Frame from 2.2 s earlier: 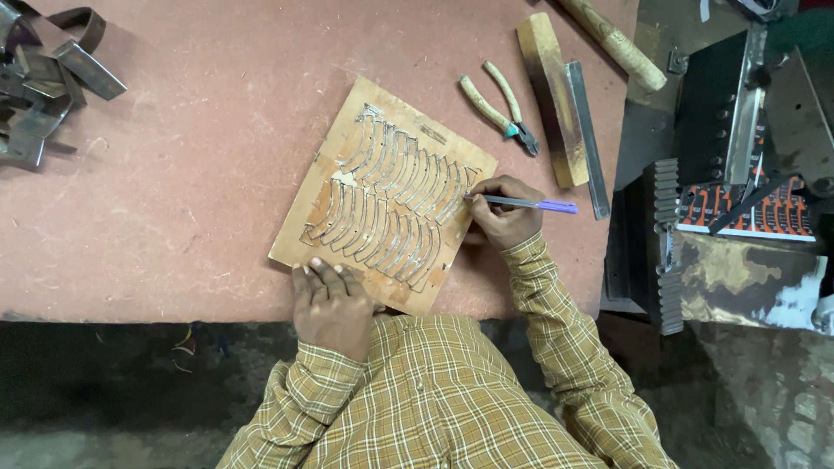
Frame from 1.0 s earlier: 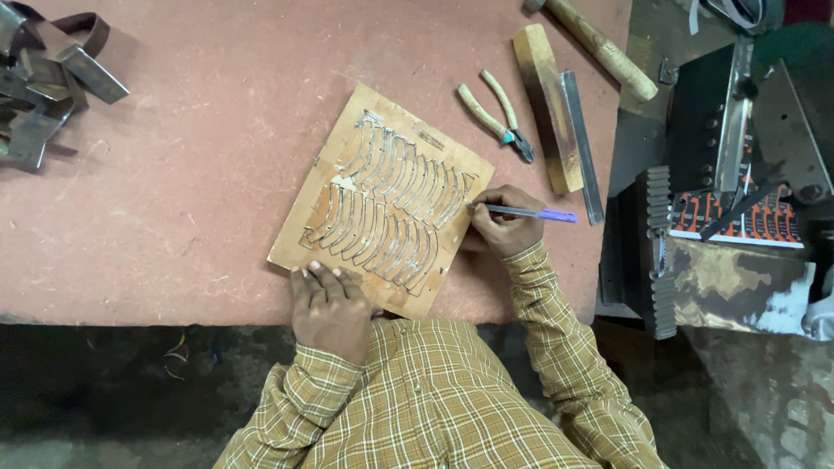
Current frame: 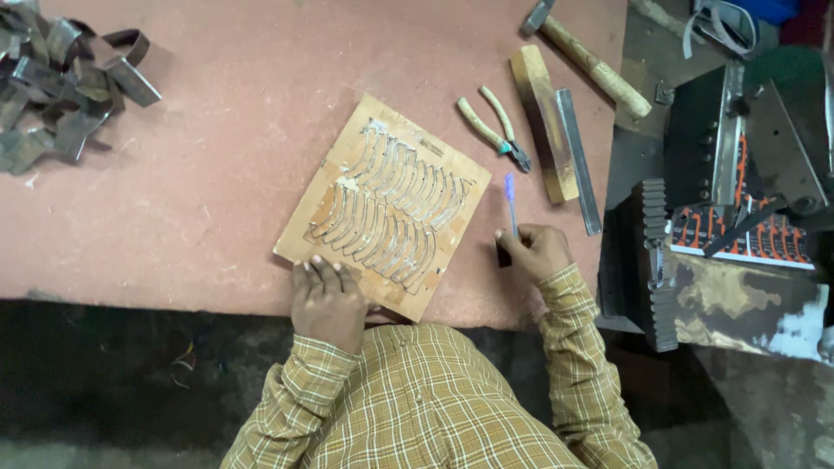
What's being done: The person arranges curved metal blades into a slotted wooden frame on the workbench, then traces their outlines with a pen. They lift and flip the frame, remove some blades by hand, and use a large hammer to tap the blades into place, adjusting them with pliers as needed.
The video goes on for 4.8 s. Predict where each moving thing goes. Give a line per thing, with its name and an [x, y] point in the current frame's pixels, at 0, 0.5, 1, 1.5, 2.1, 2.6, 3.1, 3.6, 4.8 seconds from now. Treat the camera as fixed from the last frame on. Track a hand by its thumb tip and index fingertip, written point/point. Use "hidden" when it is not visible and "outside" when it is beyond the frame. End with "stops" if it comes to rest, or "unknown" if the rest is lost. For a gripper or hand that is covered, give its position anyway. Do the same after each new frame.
wooden die board with curved blades: [383, 207] [389, 214] [396, 214] [400, 256] [374, 217] [374, 208] [370, 203] [358, 206] [348, 203]
small dark metal blade piece: [503, 254] [503, 254] [503, 254] [503, 254] [503, 254] [502, 248] [502, 242] [368, 260] hidden
left hand: [370, 299]/[335, 263] [430, 329]/[427, 272] [429, 324]/[422, 270] [400, 361]/[373, 306] [274, 135]/[247, 127] [385, 301]/[381, 244] [349, 293]/[318, 239] [365, 269]/[346, 225] [348, 260]/[330, 210]
right hand: [498, 231]/[515, 251] [520, 252]/[531, 250] [490, 251]/[498, 222] [497, 175]/[501, 174] [502, 181]/[514, 164] [506, 249]/[518, 239] [498, 230]/[499, 234] [380, 259]/[372, 243] [376, 260]/[364, 253]

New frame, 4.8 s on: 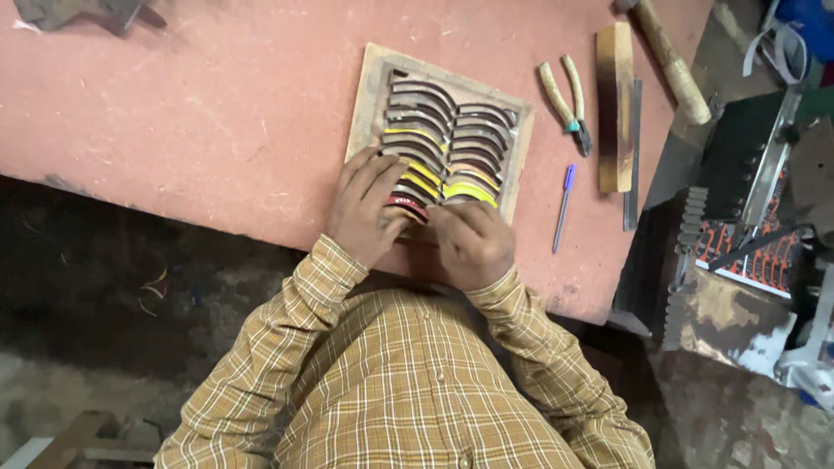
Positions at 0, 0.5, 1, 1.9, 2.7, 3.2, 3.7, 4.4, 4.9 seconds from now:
wooden die board with curved blades: [438, 149] [433, 153] [425, 149] [402, 167] [431, 150] [431, 151] [432, 150] [439, 151] [442, 153]
small dark metal blade piece: hidden [411, 190] [426, 195] [450, 202] [440, 198] [435, 196] [437, 194] [450, 215] [448, 216]
red curved strip: [407, 205] [388, 200] hidden hidden hidden hidden hidden hidden hidden
left hand: [407, 210]/[408, 153] [405, 211]/[401, 134] [412, 195]/[402, 177] [342, 199]/[324, 203] [407, 212]/[401, 160] [428, 205]/[427, 188] [427, 192]/[422, 190] [431, 190]/[424, 185] [428, 194]/[429, 186]
right hand: [442, 216]/[434, 206] [426, 192]/[406, 174] [433, 182]/[416, 172] [465, 206]/[462, 194] [445, 204]/[441, 199] [447, 195]/[442, 183] [444, 197]/[439, 185] [475, 226]/[466, 212] [470, 227]/[462, 211]

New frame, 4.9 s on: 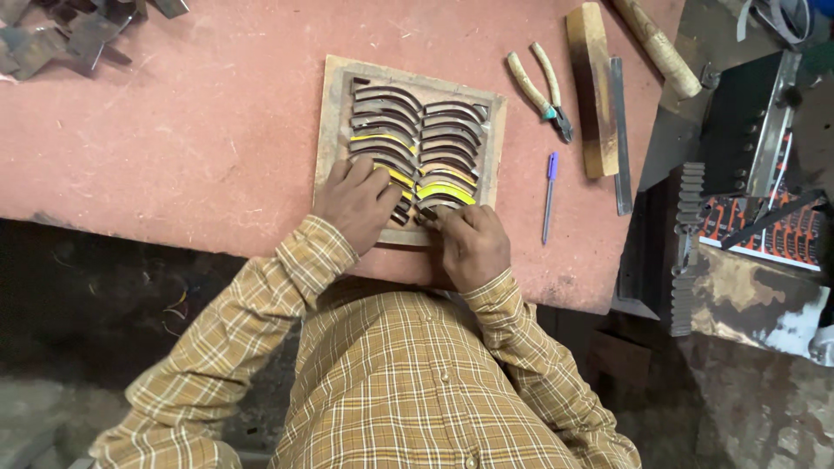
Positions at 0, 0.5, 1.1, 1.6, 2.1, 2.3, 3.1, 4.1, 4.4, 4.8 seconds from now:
small dark metal blade piece: [429, 215] [422, 201] [413, 183] [423, 176] [427, 173] [429, 172] [437, 166] [441, 157] [465, 185] [479, 196]
pair of yellow curved strips: [397, 179] [397, 179] [397, 179] [401, 183] [386, 171] [395, 176] [258, 207] hidden hidden hidden
thin yellow curved strip: [384, 138] [384, 138] [384, 138] [384, 138] [384, 138] [384, 138] [384, 138] [387, 137] [461, 119] [168, 290]
left hand: [399, 196]/[401, 188] [380, 223]/[365, 187] [412, 196]/[412, 167] [391, 165]/[402, 163] [383, 187]/[370, 168] [389, 187]/[390, 144] [272, 205]/[277, 196] [356, 132]/[356, 121] [420, 126]/[414, 125] [177, 302]/[125, 263]
right hand: [449, 224]/[440, 210] [422, 214]/[413, 190] [420, 177]/[417, 171] [432, 175]/[428, 168] [425, 194]/[418, 181] [418, 181]/[411, 168] [451, 168]/[454, 158] [455, 162]/[455, 152] [472, 192]/[474, 183] [492, 201]/[493, 191]

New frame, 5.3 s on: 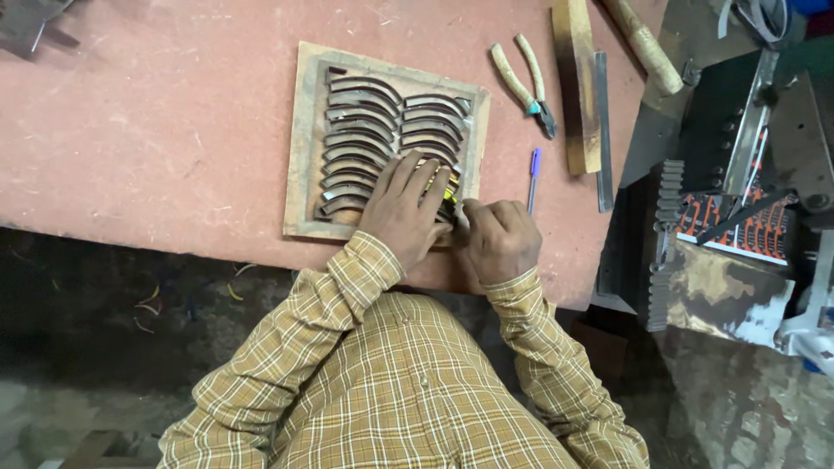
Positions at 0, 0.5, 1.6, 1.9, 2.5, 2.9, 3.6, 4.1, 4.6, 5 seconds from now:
small dark metal blade piece: [459, 211] [460, 189] [454, 202] [457, 189] [458, 196] [459, 195] [460, 194] [461, 209] [465, 197] [461, 193]
bunch of neon yellow curved strips: [443, 191] [443, 191] [443, 191] [443, 191] [437, 189] [435, 191] [444, 197] [437, 191] [440, 198] [425, 190]
left hand: [451, 227]/[451, 160] [460, 215]/[458, 166] [457, 214]/[459, 158] [460, 213]/[460, 149] [465, 190]/[464, 183] [424, 132]/[427, 122] [460, 201]/[463, 181] [433, 143]/[430, 130] [441, 206]/[459, 161] [431, 156]/[433, 138]
right hand: [474, 210]/[471, 203] [467, 178]/[465, 178] [471, 218]/[465, 204] [468, 185]/[464, 177] [463, 188]/[458, 192] [470, 207]/[466, 197] [462, 184]/[458, 194] [476, 205]/[469, 196] [478, 203]/[477, 195] [468, 214]/[465, 197]

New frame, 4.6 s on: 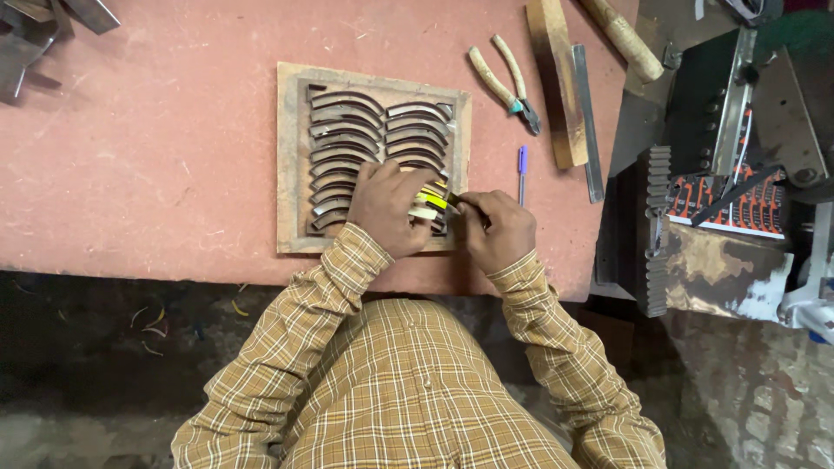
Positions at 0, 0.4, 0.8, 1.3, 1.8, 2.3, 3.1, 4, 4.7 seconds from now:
small dark metal blade piece: [453, 199] [449, 196] [446, 193] [450, 199] [449, 198] [448, 197] [451, 202] [445, 204] [426, 201]
bunch of neon yellow curved strips: [429, 203] [412, 197] [419, 209] [423, 223] [404, 200] [422, 220] [428, 217] [423, 214] [323, 214]
left hand: [429, 211]/[443, 166] [414, 164]/[415, 146] [437, 194]/[442, 161] [449, 205]/[455, 191] [401, 185]/[420, 162] [453, 202]/[454, 175] [444, 226]/[448, 180] [440, 206]/[445, 184] [306, 169]/[350, 175]
right hand: [467, 204]/[465, 196] [458, 216]/[453, 199] [447, 182]/[445, 177] [455, 186]/[450, 186] [465, 230]/[452, 202] [448, 184]/[446, 186] [463, 204]/[462, 194] [453, 209]/[455, 197] [432, 220]/[424, 202]

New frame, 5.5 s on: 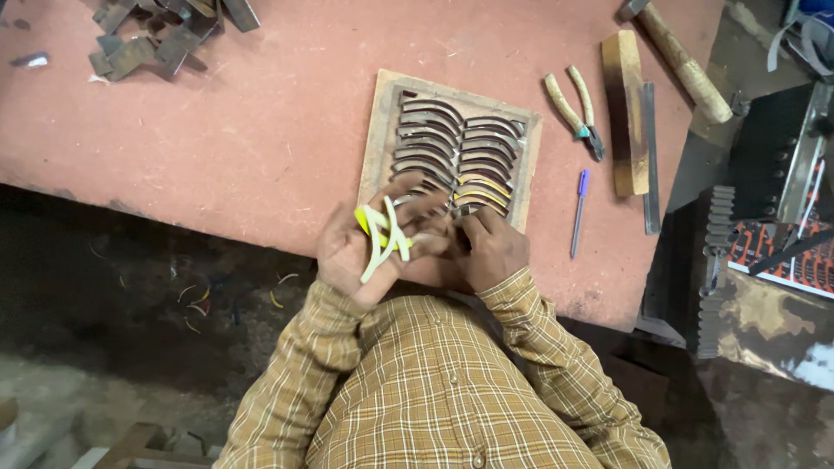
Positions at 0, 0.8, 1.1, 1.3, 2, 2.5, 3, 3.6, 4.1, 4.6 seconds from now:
wooden die board with curved blades: [448, 167] [448, 167] [443, 171] [441, 174] [440, 174] [441, 172] [448, 220] [507, 163] hidden hidden
small dark metal blade piece: [459, 215] [484, 204] [482, 258] [513, 292] [539, 245] hidden hidden hidden hidden hidden
hammer with wooden handle: [678, 61] [678, 61] [678, 61] [678, 61] [678, 61] [678, 61] [678, 61] [687, 38] [811, 227] [625, 273]
left hand: [343, 194]/[418, 180] [357, 213]/[348, 177] [402, 132]/[391, 120] [397, 136]/[386, 135] [400, 251]/[395, 201] [422, 248]/[396, 202] [468, 325]/[433, 290] [435, 199]/[452, 172] unknown
right hand: [449, 231]/[461, 225] [473, 223]/[475, 209] [468, 269]/[474, 257] [497, 297]/[506, 286] [541, 262]/[537, 250] [685, 199]/[726, 175] [652, 141]/[676, 118] [681, 50]/[711, 49] [733, 192]/[717, 216] [574, 247]/[579, 261]

